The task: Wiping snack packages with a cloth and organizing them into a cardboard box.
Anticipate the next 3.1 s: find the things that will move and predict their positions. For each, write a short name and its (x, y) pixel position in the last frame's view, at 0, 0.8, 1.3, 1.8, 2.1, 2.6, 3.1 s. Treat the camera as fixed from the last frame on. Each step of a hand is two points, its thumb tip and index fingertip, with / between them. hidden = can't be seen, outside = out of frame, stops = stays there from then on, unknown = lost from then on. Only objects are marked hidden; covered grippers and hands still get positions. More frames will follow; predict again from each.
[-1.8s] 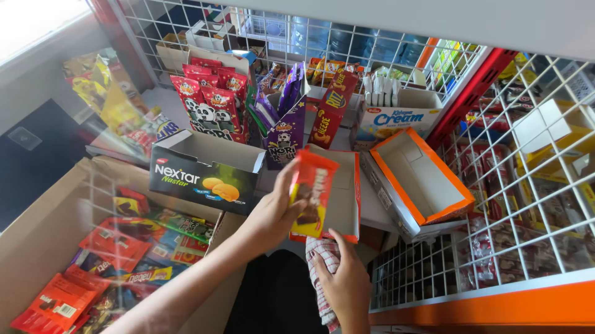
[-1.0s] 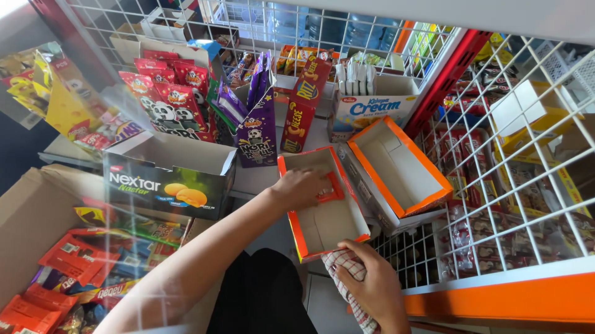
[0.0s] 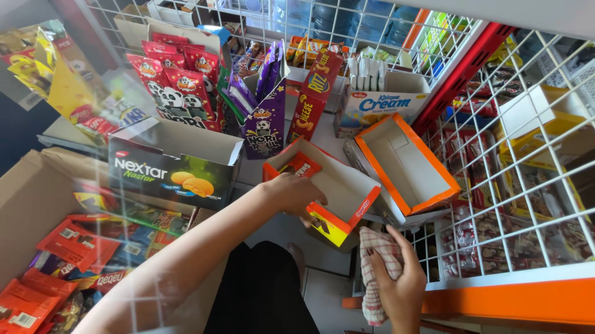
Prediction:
white cloth with red checks: (377, 269) (410, 287) (420, 286) (332, 255) outside outside (171, 306)
orange-red Snaps display box: (323, 192) (314, 203) (299, 199) (286, 195) stops
red and yellow Snaps packet: (23, 308) (23, 308) (23, 308) (23, 308) (23, 308) (11, 316) (54, 289)
left hand: (306, 233)/(325, 206) (322, 222)/(323, 210) (320, 232)/(326, 195) (81, 305)/(93, 268) (13, 332)/(20, 306) (73, 310)/(38, 288) outside
right hand: (374, 253)/(390, 229) (410, 278)/(425, 248) (417, 275)/(434, 244) (377, 242)/(325, 229) outside/(124, 302) outside/(131, 305) (170, 323)/(152, 287)

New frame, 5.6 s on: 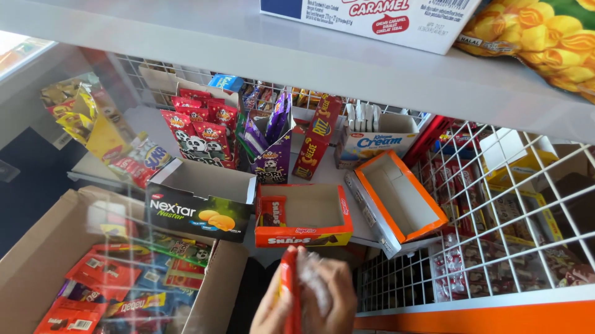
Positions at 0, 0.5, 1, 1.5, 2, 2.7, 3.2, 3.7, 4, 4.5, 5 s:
white cloth with red checks: (316, 286) (336, 278) (313, 278) (332, 281) (361, 306) (325, 273) (321, 265) (326, 254) (326, 251) stops
orange-red Snaps display box: (303, 215) (303, 215) (303, 215) (303, 215) (303, 215) (303, 215) (319, 213) (317, 206) stops
red and yellow Snaps packet: (290, 292) (304, 286) (294, 279) (307, 279) (329, 278) (250, 230) (265, 218) (273, 213) (266, 215) (308, 197) (305, 201)
left hand: (289, 294)/(291, 259) (290, 288)/(280, 251) (293, 275)/(303, 246) (298, 283)/(307, 248) (325, 283)/(310, 245) (247, 243)/(226, 200) (266, 233)/(242, 190) (275, 225)/(253, 186) (268, 227)/(245, 191) (308, 201)/(301, 175) (301, 203)/(290, 192)
right hand: (305, 283)/(309, 267) (335, 290)/(330, 266) (308, 293)/(319, 266) (341, 315)/(348, 290) (357, 292)/(347, 271) (313, 267)/(331, 222) (317, 258)/(323, 238) (324, 245)/(331, 228) (324, 242)/(331, 226) (321, 243)/(334, 215) (322, 244)/(334, 218)

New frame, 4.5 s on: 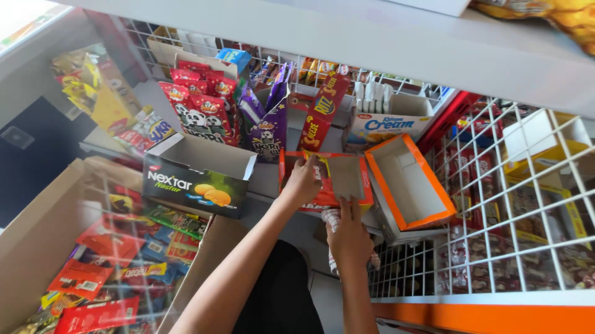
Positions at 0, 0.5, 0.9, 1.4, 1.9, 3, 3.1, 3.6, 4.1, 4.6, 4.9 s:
white cloth with red checks: (333, 232) (334, 229) (335, 233) (332, 235) (331, 242) (219, 323) (218, 312) (256, 296) (249, 274) (313, 269) (324, 269)
red and yellow Snaps packet: (319, 178) (315, 182) (322, 186) (322, 186) (333, 187) (326, 189) stops
red and yellow Snaps packet: (109, 241) (109, 241) (109, 241) (109, 241) (109, 241) (109, 241) (109, 241) (117, 238) (267, 239) (308, 241) (326, 241)
left hand: (319, 182)/(313, 155) (311, 184)/(300, 172) (296, 200)/(297, 187) (283, 194)/(289, 178) (333, 200)/(329, 200) (26, 260)/(39, 248) (91, 251)/(105, 239) (124, 257)/(125, 231) (249, 256)/(270, 231) (289, 224)/(324, 220) (304, 235)/(332, 239)
right hand: (328, 225)/(344, 198) (329, 225)/(343, 200) (332, 229)/(340, 212) (327, 230)/(336, 207) (326, 238)/(344, 207) (210, 331)/(209, 267) (208, 323)/(215, 260) (247, 299)/(277, 260) (238, 293)/(254, 259) (306, 272)/(322, 250) (314, 273)/(319, 258)

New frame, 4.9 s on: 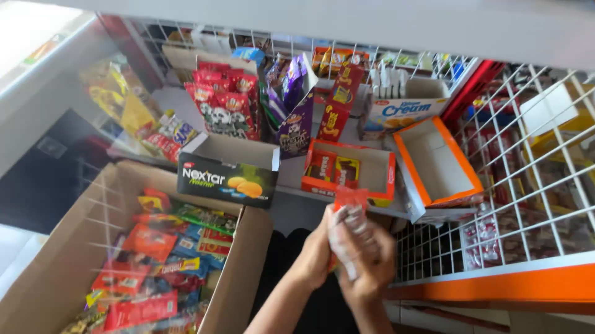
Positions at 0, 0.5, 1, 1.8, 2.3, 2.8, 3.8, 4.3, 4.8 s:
white cloth with red checks: (350, 239) (362, 246) (360, 217) (330, 241) (328, 253) (328, 216) (387, 238) (352, 235) (358, 241)
red and yellow Snaps packet: (346, 218) (325, 232) (339, 234) (286, 207) (306, 230) (307, 241) (353, 186) (360, 188) (361, 180)
left hand: (325, 213)/(351, 216) (309, 215)/(320, 199) (326, 216)/(335, 191) (258, 202)/(291, 185) (290, 222)/(288, 192) (285, 228)/(314, 214) (353, 177)/(344, 170) (347, 195)/(354, 186) (359, 201)/(362, 188)
right hand: (339, 245)/(344, 229) (356, 239)/(363, 216) (348, 227)/(354, 201) (325, 241)/(329, 224) (303, 256)/(329, 229) (318, 232)/(320, 208) (383, 231)/(391, 214) (347, 232)/(351, 213) (351, 230)/(356, 212)

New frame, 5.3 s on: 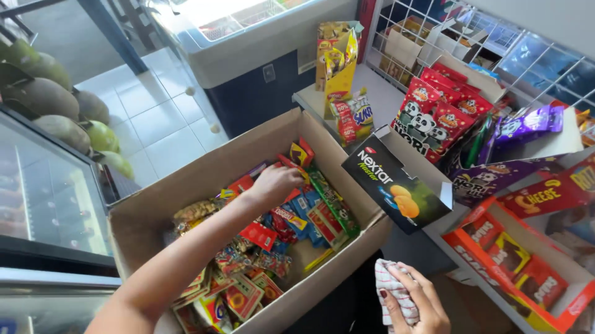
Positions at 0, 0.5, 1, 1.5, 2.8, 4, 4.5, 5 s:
white cloth with red checks: (394, 292) (399, 305) (473, 330) outside outside outside outside outside
red and yellow Snaps packet: (290, 188) (282, 185) (416, 279) outside (469, 325) (473, 313) outside (471, 310)
left hand: (289, 188)/(302, 184) (278, 200)/(289, 174) (407, 261)/(424, 244) (482, 295)/(516, 319) (450, 280)/(476, 279) (455, 297)/(474, 271) (470, 326)/(503, 332) (454, 297)/(467, 278)
right hand: (387, 291)/(396, 269) (391, 299)/(404, 276) (458, 316)/(488, 297) outside/(567, 333) outside outside outside outside/(460, 328)

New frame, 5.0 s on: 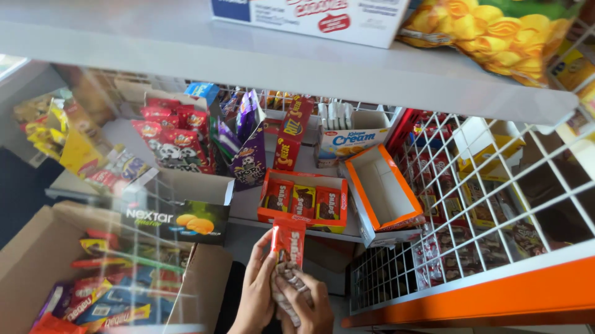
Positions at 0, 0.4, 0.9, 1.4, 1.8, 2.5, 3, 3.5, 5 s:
white cloth with red checks: (290, 292) (349, 273) (316, 265) (309, 263) (303, 255) (298, 275) (225, 316) (230, 311) (349, 264)
red and yellow Snaps packet: (287, 255) (306, 222) (271, 198) (275, 194) stops
red and yellow Snaps packet: (56, 326) (56, 326) (56, 326) (56, 326) (56, 326) (56, 326) outside (72, 320) (313, 247)
left hand: (276, 255)/(279, 234) (304, 218)/(296, 194) (283, 200)/(276, 184) (293, 203)/(290, 195) (283, 202)/(286, 195) (283, 251)/(295, 226) (66, 327)/(87, 306) outside/(77, 287) (305, 250)/(303, 220)
right hand: (285, 297)/(286, 275) (346, 262)/(352, 244) (311, 255)/(312, 238) (305, 252)/(309, 228) (299, 251)/(309, 219) (293, 252)/(301, 230) (220, 298)/(215, 280) (221, 301)/(222, 273) (330, 262)/(336, 243)

